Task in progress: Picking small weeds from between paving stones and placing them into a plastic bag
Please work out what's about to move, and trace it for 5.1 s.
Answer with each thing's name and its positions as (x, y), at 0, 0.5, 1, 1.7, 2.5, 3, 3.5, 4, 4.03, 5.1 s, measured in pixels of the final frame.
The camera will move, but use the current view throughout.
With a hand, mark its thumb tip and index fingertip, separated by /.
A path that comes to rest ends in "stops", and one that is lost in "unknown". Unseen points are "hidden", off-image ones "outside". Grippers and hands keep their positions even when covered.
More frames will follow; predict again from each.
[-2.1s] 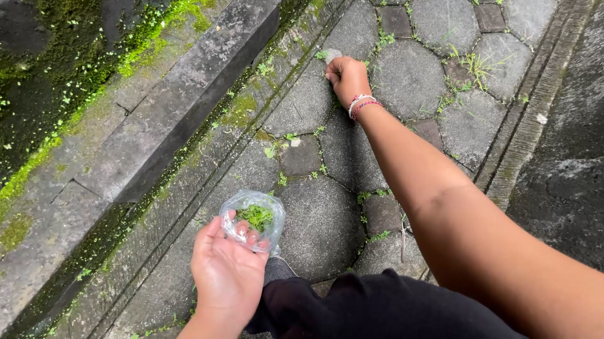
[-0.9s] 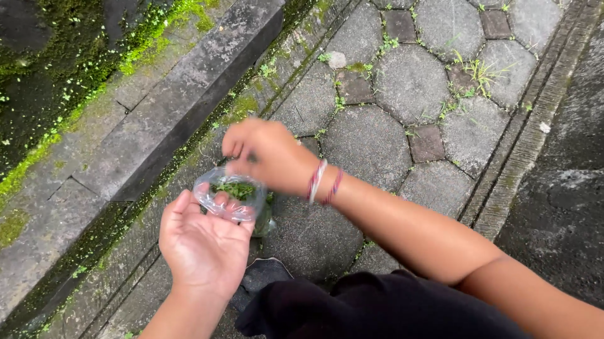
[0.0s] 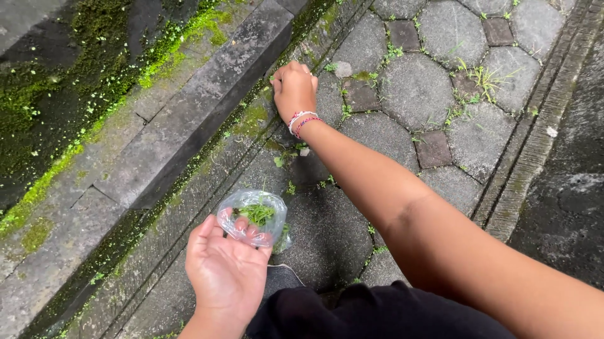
clear plastic bag of weeds: (253, 217) (252, 219) (261, 216) (263, 216) (259, 220) (255, 224) (250, 222) (229, 206) (227, 205) (253, 206)
left hand: (212, 220)/(224, 216) (210, 223)/(222, 219) (221, 218)/(232, 212) (224, 215)/(236, 211) (220, 223)/(232, 218) (215, 226)/(227, 221) (210, 223)/(222, 219) (200, 201)/(210, 191) (198, 201)/(209, 190) (212, 209)/(224, 201)
right hand: (276, 80)/(276, 84) (317, 64)/(314, 57) (327, 65)/(331, 63) (313, 49)/(311, 46) (289, 69)/(284, 76) (270, 79)/(275, 80) (263, 88)/(267, 95) (238, 193)/(235, 198) (240, 193)/(238, 201) (311, 52)/(309, 55)

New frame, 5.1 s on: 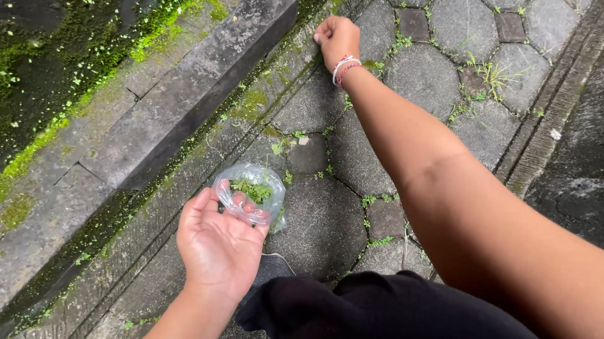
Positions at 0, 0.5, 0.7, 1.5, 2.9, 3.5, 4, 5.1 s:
clear plastic bag of weeds: (250, 193) (245, 185) (248, 186) (252, 185) (252, 184) (266, 153) (277, 157) (267, 188)
left hand: (207, 194)/(220, 185) (200, 183)/(214, 177) (202, 186)/(216, 179) (209, 182)/(223, 180) (209, 181)/(224, 181) (238, 139)/(246, 143) (233, 147)/(251, 138) (221, 184)/(237, 178)
right hand: (319, 35)/(316, 38) (362, 66)/(359, 63) (358, 74)/(349, 73) (359, 85)/(359, 91) (360, 98)/(362, 102) (283, 157)/(288, 168) (365, 78)/(363, 66) (388, 89)/(387, 93)

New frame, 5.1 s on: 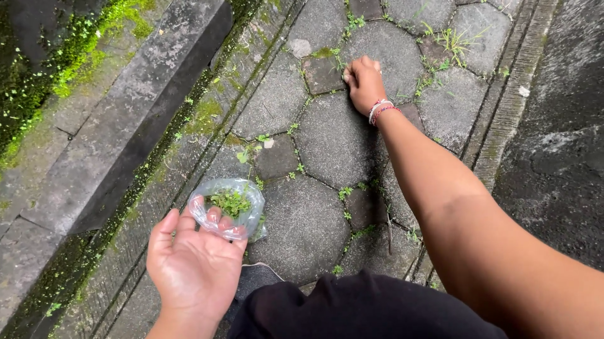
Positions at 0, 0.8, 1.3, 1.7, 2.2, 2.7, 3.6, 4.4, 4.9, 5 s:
clear plastic bag of weeds: (227, 207) (236, 210) (234, 212) (237, 216) (234, 216) (191, 204) (184, 230) (188, 239) (184, 238) (181, 236)
left hand: (175, 214)/(194, 203) (183, 218)/(205, 208) (180, 220)/(203, 209) (183, 222)/(208, 208) (181, 222)/(204, 208) (142, 207)/(163, 203) (135, 237)/(151, 232) (143, 249)/(156, 242) (133, 250)/(150, 244) (127, 248)/(145, 242)
right hand: (351, 75)/(350, 80) (356, 36)/(348, 32) (359, 36)/(341, 33) (339, 51)/(340, 51) (328, 41)/(335, 48) (207, 199)/(198, 187) (183, 107)/(192, 119) (176, 142)/(186, 135) (172, 145)/(181, 155) (160, 147)/(165, 156)

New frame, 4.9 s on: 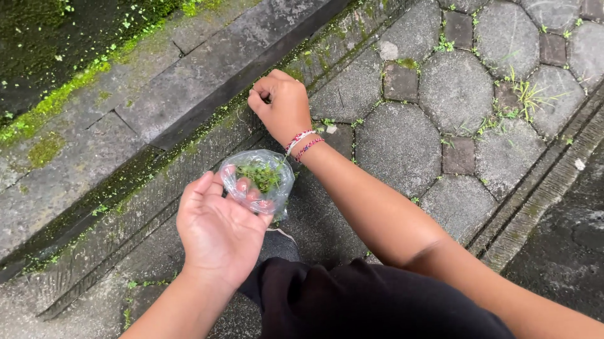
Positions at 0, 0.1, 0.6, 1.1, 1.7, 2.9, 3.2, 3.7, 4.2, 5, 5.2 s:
clear plastic bag of weeds: (258, 181) (255, 178) (248, 171) (254, 166) (258, 164) (253, 164) (249, 162) (279, 117) (290, 60) (309, 56) (309, 77)
left hand: (210, 175)/(226, 175) (206, 171)/(222, 172) (205, 165)/(220, 166) (203, 161)/(220, 163) (208, 159)/(224, 162) (202, 160)/(219, 163) (197, 158)/(214, 161) (235, 92)/(246, 100) (263, 28)/(275, 35) (297, 29)/(288, 30) (298, 41)/(289, 44)
right hand: (255, 94)/(260, 106) (249, 91)/(251, 101) (245, 173)/(257, 155) (312, 134)/(318, 123) (331, 115)/(333, 120) (329, 122)/(329, 118) (350, 108)/(342, 110) (327, 90)/(328, 87) (325, 42)/(327, 43) (316, 63)/(320, 51) (315, 63)/(317, 59)

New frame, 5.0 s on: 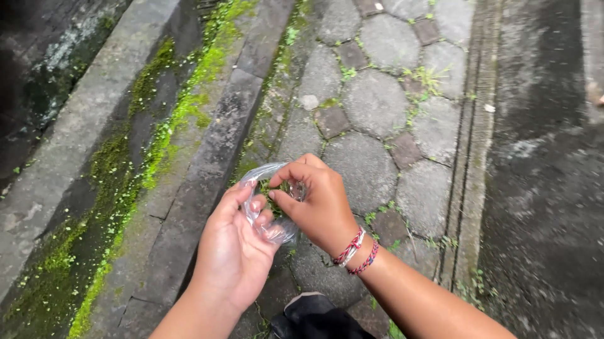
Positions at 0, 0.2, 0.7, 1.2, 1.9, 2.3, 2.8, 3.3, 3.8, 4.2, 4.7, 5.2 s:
clear plastic bag of weeds: (269, 200) (278, 220) (263, 259) (209, 301) (258, 322) (266, 321) (273, 320) (272, 320) (273, 320) (271, 324) (270, 322) (264, 314)
small leafy weed sprig: (280, 241) (280, 241) (280, 241) (280, 241) (280, 241) (280, 241) (280, 241) (280, 241) (277, 234) (275, 228) (272, 222) (244, 313)
left hand: (252, 188)/(245, 190) (258, 202)/(253, 206) (231, 245)/(219, 246) (175, 307)/(173, 322) (234, 321)/(230, 336) (244, 318)/(239, 337) (252, 318)/(247, 329) (253, 319)/(246, 321) (254, 319)/(246, 328) (251, 324)/(245, 330) (251, 321)/(245, 326) (250, 308)/(240, 301)
right hand: (274, 193)/(273, 187) (279, 216)/(279, 210) (317, 291)/(302, 276) (304, 217)/(301, 215) (289, 215)/(272, 208) (288, 234)/(285, 223) (303, 233)/(296, 233) (322, 226)/(300, 221) (276, 235)/(282, 230) (271, 213)/(266, 197) (279, 214)/(271, 218) (258, 305)/(252, 309)

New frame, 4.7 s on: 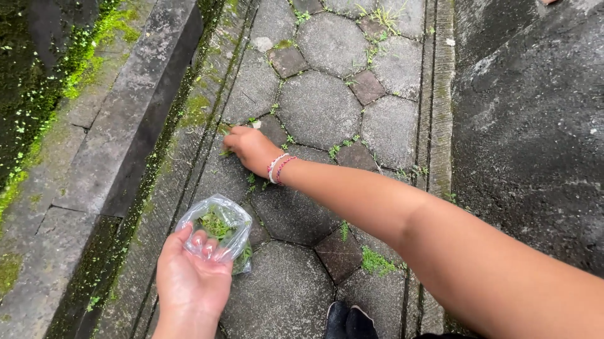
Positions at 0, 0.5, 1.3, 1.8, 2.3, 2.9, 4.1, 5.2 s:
clear plastic bag of weeds: (216, 230) (208, 221) (203, 215) (221, 205) (212, 215) (209, 214) (209, 213) (205, 216)
small leafy weed sprig: (226, 152) (165, 190) (201, 205) hidden hidden hidden hidden hidden
left hand: (192, 228)/(186, 232) (190, 213)/(179, 206) (199, 202)/(191, 214) (206, 199)/(197, 202) (193, 212)/(184, 211) (188, 213)/(182, 207) (189, 211)/(180, 212) (185, 214)/(177, 213)
right hand: (235, 147)/(227, 151) (188, 191)/(178, 192) (220, 205)/(206, 203) (216, 206)/(232, 169) (229, 183)/(222, 174) (291, 144)/(288, 135) (280, 142)/(287, 148) (233, 148)/(245, 161)

